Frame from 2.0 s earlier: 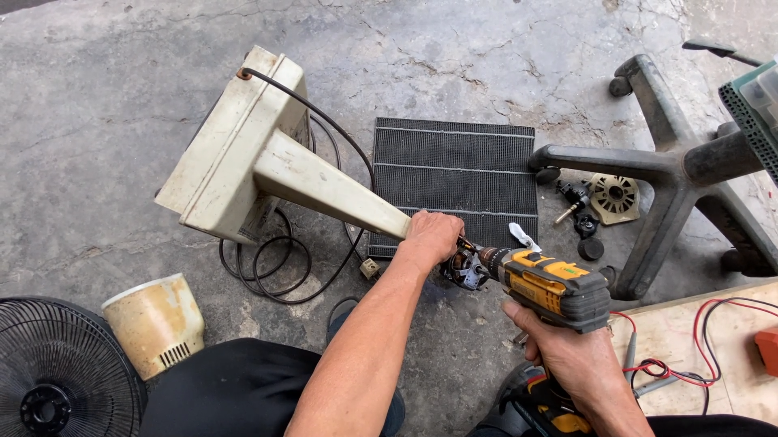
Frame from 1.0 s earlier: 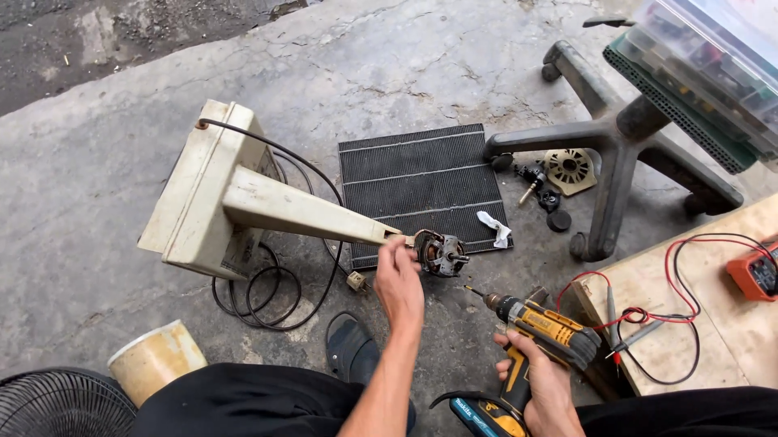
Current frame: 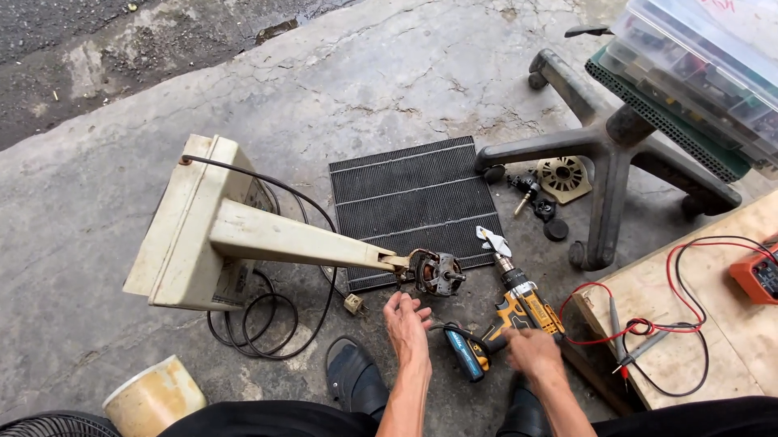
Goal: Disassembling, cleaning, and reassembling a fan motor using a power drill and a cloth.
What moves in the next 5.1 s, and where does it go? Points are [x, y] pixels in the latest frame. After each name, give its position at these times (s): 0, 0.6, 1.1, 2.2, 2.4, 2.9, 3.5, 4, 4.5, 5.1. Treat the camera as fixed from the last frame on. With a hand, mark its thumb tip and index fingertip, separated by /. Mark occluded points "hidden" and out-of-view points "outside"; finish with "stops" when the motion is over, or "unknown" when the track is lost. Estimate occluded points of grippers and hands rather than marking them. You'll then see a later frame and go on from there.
cream fan stand with cord: [227, 228] [227, 228] [210, 230] [208, 229] [208, 227] [211, 223] [153, 231] [149, 232] [143, 235] [141, 235]
fan motor stator with housing: [436, 273] [428, 280] [425, 280] [424, 282] [427, 284] [430, 285] [401, 291] [397, 305] [394, 316] [391, 317]
round metal motor end cover: [447, 276] [439, 282] [434, 280] [433, 285] [435, 284] [427, 267] [401, 259] [399, 275] stops
left hand: [403, 299]/[402, 294] [400, 292]/[413, 284] [399, 289]/[418, 279] [409, 265]/[401, 281] [427, 266]/[405, 286] [427, 281]/[396, 288] [375, 278]/[395, 268] [378, 297]/[394, 279] [384, 304]/[397, 289] [382, 303]/[393, 296]
right hand: [506, 330]/[509, 339] [441, 316]/[440, 256] [441, 311]/[438, 256] [433, 317]/[432, 258] [429, 319]/[429, 264] [465, 286]/[457, 258] [437, 247]/[392, 267] [411, 266]/[385, 272] [401, 277]/[392, 283] [404, 271]/[397, 277]

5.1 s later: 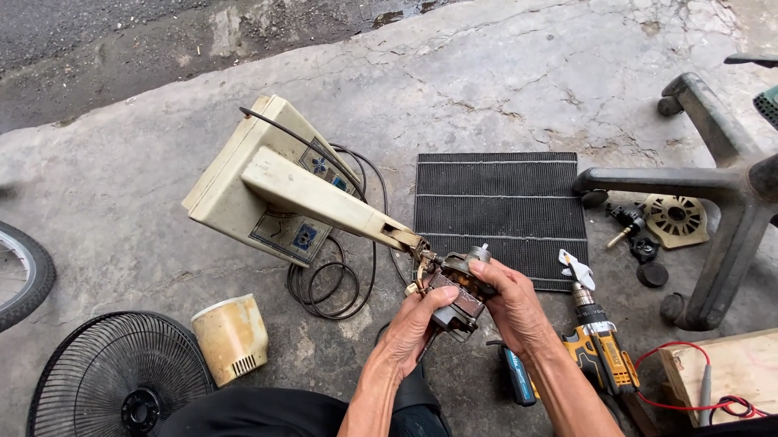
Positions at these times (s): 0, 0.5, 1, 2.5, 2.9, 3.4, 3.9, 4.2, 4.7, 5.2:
cream fan stand with cord: [267, 175] [270, 175] [275, 175] [271, 171] [269, 175] [269, 176] [271, 183] [273, 181] [275, 186] [285, 182]
fan motor stator with housing: [457, 303] [450, 305] [458, 303] [450, 298] [452, 296] [448, 296] [445, 299] [441, 300] [448, 307] [457, 318]
round metal motor end cover: [472, 267] [472, 266] [480, 261] [478, 257] [479, 252] [480, 257] [486, 259] [482, 261] [489, 255] [490, 269]
rotor with steel shaft: hidden hidden hidden hidden hidden hidden [467, 274] [465, 276] [476, 290] [485, 300]
left hand: [449, 292]/[460, 291] [447, 295]/[455, 297] [448, 281]/[465, 284] [449, 273]/[455, 278] [445, 270]/[452, 277] [447, 273]/[456, 279] [445, 284]/[450, 284] [439, 285]/[446, 285] [449, 286]/[455, 292] [457, 288]/[465, 296]
right hand: [477, 268]/[468, 273] [480, 265]/[473, 270] [484, 261]/[490, 232] [481, 241]/[489, 240] [469, 251]/[486, 238] [480, 239]/[487, 245] [493, 220]/[494, 245] [491, 226]/[494, 247] [493, 223]/[495, 240] [508, 231]/[501, 263]

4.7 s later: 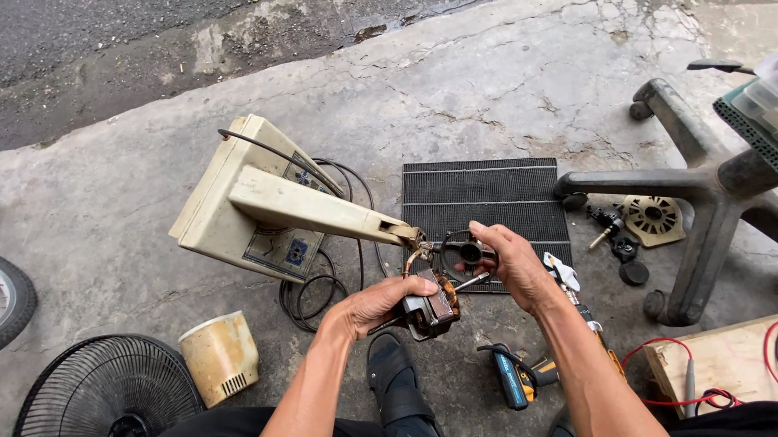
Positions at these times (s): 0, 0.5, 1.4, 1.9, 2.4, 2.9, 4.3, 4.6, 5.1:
cream fan stand with cord: [253, 194] [266, 189] [282, 183] [309, 177] [317, 171] stops
fan motor stator with housing: [430, 307] [439, 317] [464, 309] [489, 277] [480, 274] [472, 274] stops
round metal motor end cover: [469, 255] [472, 267] [490, 235] stops
rotor with steel shaft: [457, 289] [466, 299] [487, 292] [506, 257] [499, 254] [494, 258] [501, 272] stops
left hand: [431, 286]/[437, 292] [438, 288]/[446, 296] [458, 290]/[466, 296] [481, 257]/[497, 270] [481, 263]/[488, 269] [470, 243]/[482, 259] [405, 263]/[406, 276] [444, 269]/[460, 268] [460, 269]/[454, 265]
right hand: [471, 223]/[474, 239] [486, 230]/[481, 262] [534, 248]/[507, 268] [536, 280]/[506, 288] [509, 260]/[486, 270] [488, 271]/[477, 271] [473, 274]/[483, 273] [479, 274]/[476, 277] [476, 274]/[476, 275]

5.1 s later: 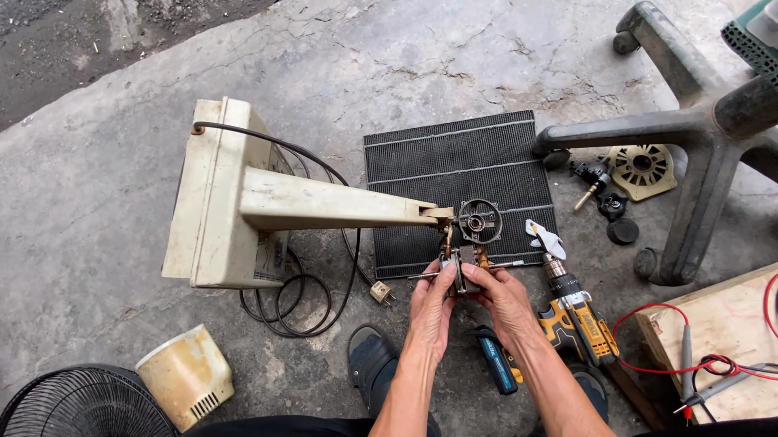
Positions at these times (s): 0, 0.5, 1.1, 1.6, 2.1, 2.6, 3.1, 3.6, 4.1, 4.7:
fan motor stator with housing: [462, 271] [466, 266] [465, 264] [464, 261] [465, 259] [472, 259] [471, 258] [466, 260] [462, 259] [459, 258]
left hand: [451, 271]/[444, 259] [452, 261]/[443, 258] [448, 260]/[442, 257] [439, 252]/[444, 255] [441, 259]/[446, 256] [465, 284]/[440, 269] [471, 280]/[468, 265] [465, 278]/[457, 271] [453, 274]/[450, 280] [440, 272]/[444, 281]
right hand: [469, 271]/[469, 269] [468, 263]/[475, 268] [465, 259]/[474, 261] [468, 250]/[476, 262] [469, 247]/[478, 262] [485, 246]/[478, 256] [483, 244]/[476, 258] [472, 249]/[475, 260] [464, 253]/[474, 263] [460, 256]/[472, 257]

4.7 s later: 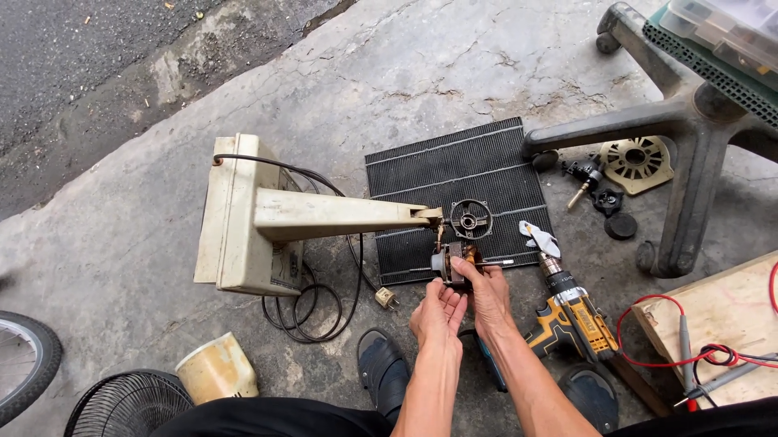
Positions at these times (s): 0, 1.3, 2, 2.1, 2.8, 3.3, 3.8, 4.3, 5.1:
left hand: [438, 279]/[444, 288] [440, 276]/[444, 282] [444, 273]/[448, 281] [443, 271]/[449, 281] [441, 241]/[450, 251] [443, 237]/[452, 251] [455, 240]/[454, 254] stops
right hand: [452, 262]/[469, 263] [465, 260]/[464, 262] [469, 257]/[461, 263] [468, 256]/[460, 261] [456, 251]/[466, 260] [456, 262]/[469, 262] [492, 244]/[495, 247] [502, 249]/[499, 248] [502, 246]/[497, 245]

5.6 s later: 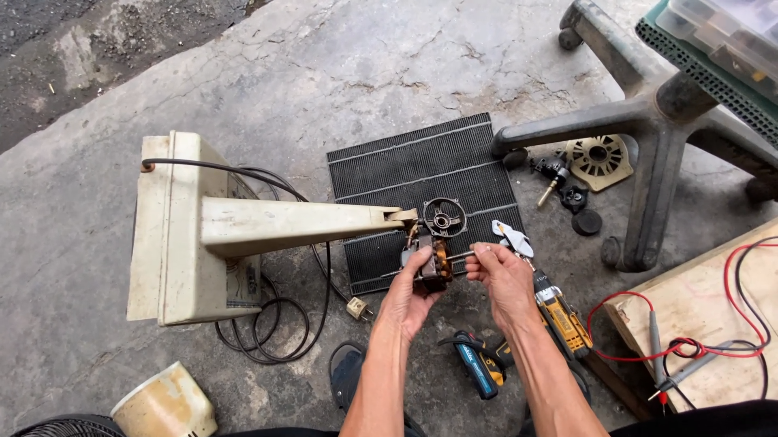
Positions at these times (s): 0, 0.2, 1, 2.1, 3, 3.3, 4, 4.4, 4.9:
rotor with steel shaft: [452, 257] [454, 260] [454, 260] [524, 242] [518, 211] [516, 213] [520, 218] stops
left hand: [430, 245]/[428, 253] [441, 253]/[420, 256] [442, 259]/[414, 260] [434, 260]/[415, 257] [425, 268]/[424, 262] [425, 267]/[427, 262] [432, 267]/[429, 260] [433, 271]/[419, 257] [435, 271]/[418, 255]
right hand: [480, 243]/[475, 246] [470, 249]/[467, 250] [479, 241]/[481, 253] [575, 232]/[575, 246] [562, 231]/[561, 230] [558, 237]/[558, 233] [450, 251]/[442, 250] [439, 253]/[434, 249] [448, 252]/[453, 244]

